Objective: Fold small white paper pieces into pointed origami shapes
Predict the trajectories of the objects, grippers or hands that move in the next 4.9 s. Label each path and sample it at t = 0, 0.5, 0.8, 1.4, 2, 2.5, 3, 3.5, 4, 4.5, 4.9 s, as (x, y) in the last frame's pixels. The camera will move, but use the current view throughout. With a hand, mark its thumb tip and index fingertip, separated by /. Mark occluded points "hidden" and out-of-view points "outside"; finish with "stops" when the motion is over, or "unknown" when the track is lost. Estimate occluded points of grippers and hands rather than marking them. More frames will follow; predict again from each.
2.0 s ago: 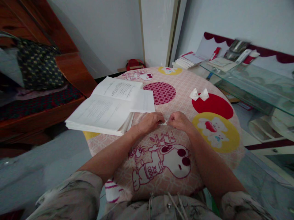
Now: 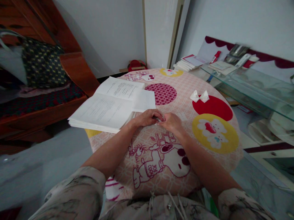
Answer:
small folded white paper: (159, 121) (162, 122) (165, 122) (163, 121) (164, 115) (163, 113) (164, 113) (164, 111) (165, 108) stops
left hand: (157, 122)/(163, 122) (157, 121)/(164, 122) (157, 122)/(163, 122) (159, 124)/(165, 113) (163, 116)/(164, 112) (162, 112)/(162, 109) (163, 112)/(163, 109) (162, 109)/(163, 107) (163, 109)/(160, 112) stops
right hand: (157, 123)/(163, 123) (166, 124)/(166, 124) (175, 123)/(173, 124) (166, 125)/(167, 123) (167, 116)/(166, 119) (171, 110)/(170, 117) (168, 115)/(169, 117) (169, 113)/(170, 114) (167, 112)/(169, 112) stops

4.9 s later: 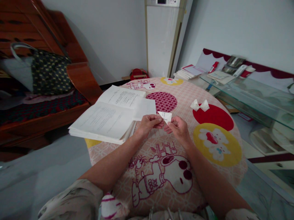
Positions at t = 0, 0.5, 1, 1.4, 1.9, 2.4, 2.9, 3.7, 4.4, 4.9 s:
small folded white paper: (166, 117) (167, 116) (166, 117) (167, 118) (167, 119) (166, 123) stops
right hand: (167, 123)/(170, 123) (167, 122)/(169, 123) (164, 124)/(165, 123) (164, 124)/(165, 123) (162, 127)/(163, 124) (170, 120)/(166, 121) (170, 122)/(166, 118) (171, 122)/(170, 118) (169, 120)/(168, 120) (169, 121)/(168, 122)

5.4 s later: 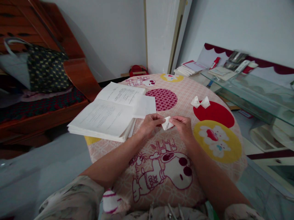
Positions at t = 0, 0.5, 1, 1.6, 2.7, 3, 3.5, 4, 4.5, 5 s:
left hand: (167, 120)/(163, 122) (165, 119)/(162, 123) (168, 128)/(175, 121) (166, 120)/(165, 122) (168, 118)/(166, 126) (168, 117)/(162, 126) (168, 116)/(163, 125) (173, 120)/(163, 130) (170, 119)/(164, 127) (161, 113)/(160, 120)
right hand: (170, 120)/(168, 121) (166, 123)/(165, 122) (173, 121)/(172, 120) (168, 121)/(167, 119) (170, 119)/(170, 121) (168, 119)/(168, 122) (170, 117)/(171, 121) (170, 117)/(172, 124) (173, 117)/(174, 124) (170, 122)/(170, 127)

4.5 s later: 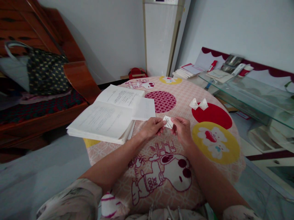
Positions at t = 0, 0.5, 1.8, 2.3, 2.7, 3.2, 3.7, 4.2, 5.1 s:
small folded white paper: (169, 122) (165, 121) (167, 129) stops
left hand: (169, 121)/(163, 129) (160, 115)/(159, 122) (164, 131)/(166, 129) (163, 129)/(163, 132) (161, 128)/(161, 130) (161, 128)/(159, 130) (160, 128)/(159, 130) (160, 128)/(165, 126) (160, 129)/(166, 131)
right hand: (171, 118)/(173, 126) (169, 124)/(169, 128) (171, 131)/(168, 130) (170, 128)/(167, 129) (169, 126)/(169, 127) (168, 125)/(168, 126) (168, 125)/(168, 126) (167, 124)/(168, 126) (171, 125)/(169, 125)

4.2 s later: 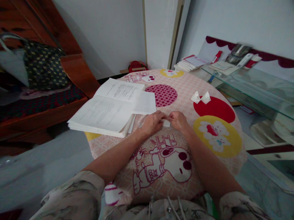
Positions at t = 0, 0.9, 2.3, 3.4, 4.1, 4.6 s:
small folded white paper: (166, 123) (167, 123) (166, 122) (165, 116) (162, 115) (166, 123)
left hand: (160, 122)/(166, 120) (160, 123)/(166, 125) (155, 124)/(161, 129) (164, 116)/(160, 117) (157, 116)/(160, 115) (159, 124)/(163, 125)
right hand: (168, 118)/(168, 120) (172, 119)/(170, 119) (171, 120)/(170, 119) (165, 115)/(166, 117) (167, 115)/(165, 114) (171, 124)/(167, 125)

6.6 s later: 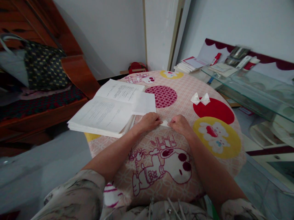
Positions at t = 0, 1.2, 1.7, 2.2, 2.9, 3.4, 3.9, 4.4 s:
left hand: (161, 122)/(157, 125) (159, 122)/(157, 123) (159, 121)/(157, 123) (161, 122)/(162, 121) (166, 121)/(160, 124) (167, 125)/(164, 129) (165, 129)/(167, 130) (167, 123)/(163, 130)

